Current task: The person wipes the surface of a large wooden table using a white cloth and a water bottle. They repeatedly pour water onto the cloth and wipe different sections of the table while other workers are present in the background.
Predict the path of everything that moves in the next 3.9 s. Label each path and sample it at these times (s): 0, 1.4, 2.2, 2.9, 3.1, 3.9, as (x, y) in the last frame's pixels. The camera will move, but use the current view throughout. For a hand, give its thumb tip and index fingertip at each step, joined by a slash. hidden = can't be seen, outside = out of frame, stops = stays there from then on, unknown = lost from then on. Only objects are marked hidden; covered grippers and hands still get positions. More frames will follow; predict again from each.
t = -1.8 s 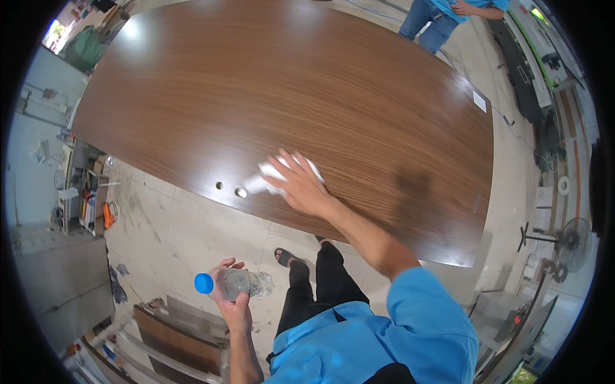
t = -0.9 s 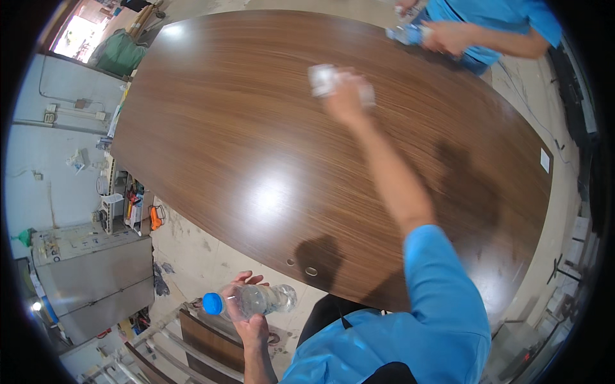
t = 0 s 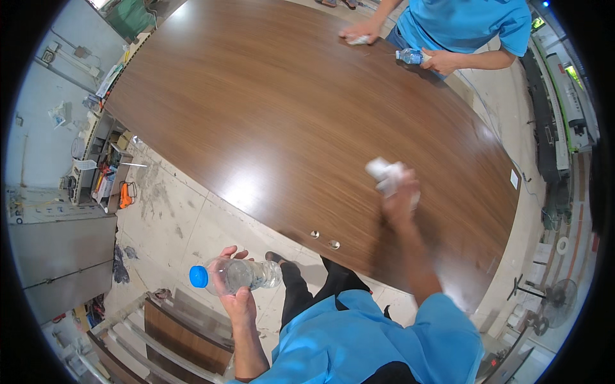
clear plastic water bottle with blue cap: (237, 276) (253, 222) (301, 214) (219, 273) (213, 279) (229, 281)
white wiping cloth: (392, 180) (315, 193) (398, 173) (285, 123) (313, 149) (354, 91)
left hand: (246, 290)/(222, 251) (270, 230)/(259, 203) (316, 231)/(292, 200) (231, 281)/(213, 258) (225, 288)/(210, 262) (244, 289)/(223, 259)
right hand: (386, 184)/(393, 173) (322, 178)/(309, 170) (392, 163)/(398, 148) (287, 135)/(284, 118) (312, 148)/(313, 137) (327, 104)/(330, 90)

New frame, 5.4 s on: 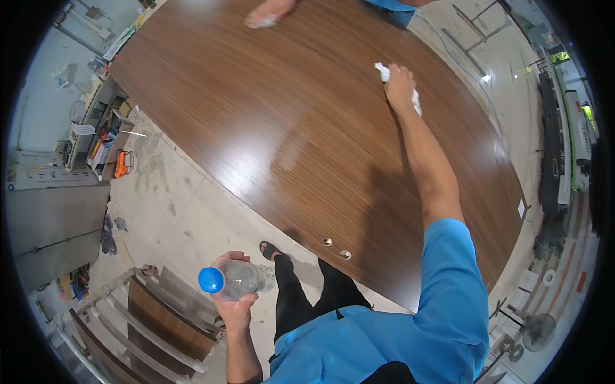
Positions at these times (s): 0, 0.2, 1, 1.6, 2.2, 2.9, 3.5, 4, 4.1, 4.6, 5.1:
clear plastic water bottle with blue cap: (238, 278) (232, 276) (190, 285) (176, 291) (166, 298) (157, 286) (176, 336) (197, 351) (198, 351) (202, 355) (193, 349)
white wiping cloth: (398, 86) (353, 132) (341, 167) (321, 234) (300, 229) (278, 185) (263, 171) (274, 185) (261, 182) (271, 178) (256, 177)
left hand: (256, 299)/(231, 256) (244, 291)/(220, 249) (202, 303)/(183, 260) (184, 305)/(177, 272) (169, 312)/(167, 279) (163, 301)/(159, 268) (183, 347)/(168, 315) (206, 360)/(185, 328) (207, 361)/(185, 329) (209, 366)/(186, 339) (197, 362)/(176, 338)
right hand: (382, 77)/(384, 71) (371, 128)/(364, 116) (327, 174)/(317, 155) (321, 238)/(294, 230) (289, 224)/(270, 210) (271, 184)/(261, 180) (260, 173)/(249, 167) (268, 179)/(255, 180) (262, 176)/(250, 176) (263, 175)/(253, 172) (252, 177)/(243, 174)

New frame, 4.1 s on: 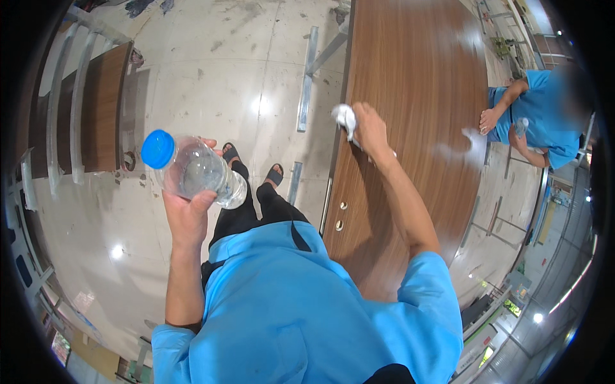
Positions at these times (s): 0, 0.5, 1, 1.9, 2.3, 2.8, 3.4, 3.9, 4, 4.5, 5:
clear plastic water bottle with blue cap: (196, 171) (182, 179) (175, 161) (167, 90) (168, 63) outside outside outside outside outside outside
white wiping cloth: (352, 126) (356, 132) (354, 120) (357, 103) (355, 164) (394, 90) (443, 96) (407, 105) (419, 83) (416, 70) outside
left hand: (214, 196)/(196, 134) (193, 201)/(174, 143) (176, 180)/(161, 130) unknown
right hand: (357, 125)/(354, 115) (354, 124)/(353, 115) (351, 116)/(352, 108) (350, 101)/(358, 92) (344, 157)/(360, 143) (388, 77)/(410, 76) (443, 84)/(455, 92) (403, 96)/(426, 106) (419, 71)/(439, 90) (410, 58)/(426, 68) outside

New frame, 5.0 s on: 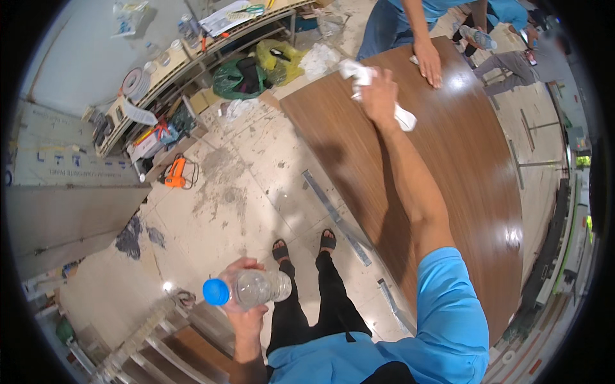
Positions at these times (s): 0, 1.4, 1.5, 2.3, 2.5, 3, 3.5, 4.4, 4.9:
clear plastic water bottle with blue cap: (249, 288) (270, 258) (271, 259) (259, 264) (257, 264) (256, 262) (251, 262) (246, 274) (289, 269)
white wiping cloth: (375, 94) (393, 81) (392, 83) (399, 84) (398, 84) (379, 86) (371, 98) (436, 163) (460, 169)
left hand: (269, 304)/(241, 261) (283, 269)/(266, 243) (284, 268)/(267, 242) (271, 275)/(258, 248) (268, 273)/(256, 247) (268, 271)/(255, 246) (264, 274)/(251, 246) (255, 291)/(238, 250) (305, 291)/(274, 239)
right hand: (357, 91)/(366, 74) (380, 58)/(376, 49) (379, 60)/(375, 53) (391, 60)/(384, 51) (388, 60)/(382, 53) (367, 62)/(365, 53) (365, 78)/(358, 69) (425, 145)/(426, 135) (457, 167)/(463, 163)

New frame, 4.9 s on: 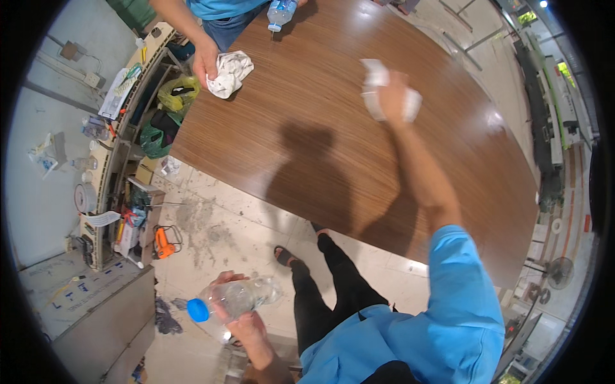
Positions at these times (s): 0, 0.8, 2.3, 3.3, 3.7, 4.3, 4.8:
clear plastic water bottle with blue cap: (234, 299) (290, 288) (485, 269) (487, 268) (511, 269) (515, 290) (505, 323)
white wiping cloth: (387, 92) (472, 203) (484, 241) (494, 260) (501, 230) (504, 282) (504, 288)
left hand: (249, 314)/(216, 276) (308, 306)/(265, 257) (478, 284)/(487, 257) (483, 281)/(489, 261) (511, 277)/(508, 257) (518, 296)/(515, 275) (508, 329)/(506, 309)
right hand: (382, 93)/(387, 85) (471, 191)/(484, 187) (497, 234)/(491, 231) (501, 253)/(503, 251) (504, 229)/(504, 224) (507, 277)/(510, 279) (507, 286)/(511, 285)

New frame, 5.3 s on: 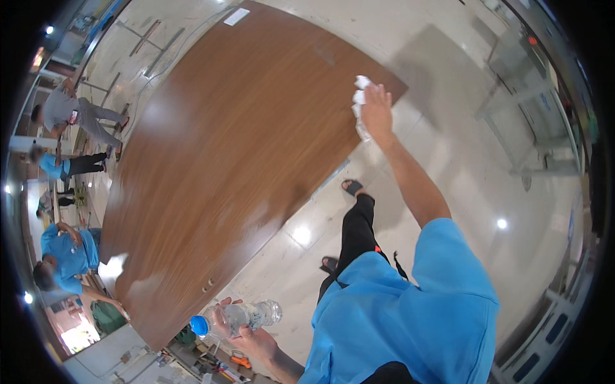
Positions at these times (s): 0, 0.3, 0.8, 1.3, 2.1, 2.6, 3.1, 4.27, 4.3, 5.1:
clear plastic water bottle with blue cap: (237, 318) (271, 242) (292, 210) (341, 179) (364, 80) (322, 43) outside outside outside outside
white wiping cloth: (364, 108) (312, 79) (340, 56) (325, 53) (328, 95) (286, 34) (269, 28) (259, 23) (257, 24) (216, 22)
left hand: (242, 328)/(215, 305) (282, 245)/(247, 232) (314, 206)/(268, 205) (366, 174)/(312, 179) (381, 58)/(336, 100) (330, 24)/(304, 66) outside/(272, 21) outside outside outside
right hand: (362, 104)/(366, 87) (307, 80)/(303, 61) (340, 53)/(339, 44) (321, 47)/(324, 41) (336, 95)/(318, 100) (276, 29)/(281, 34) (258, 25)/(263, 31) (244, 22)/(251, 25) (245, 26)/(255, 29) (202, 20)/(205, 26)

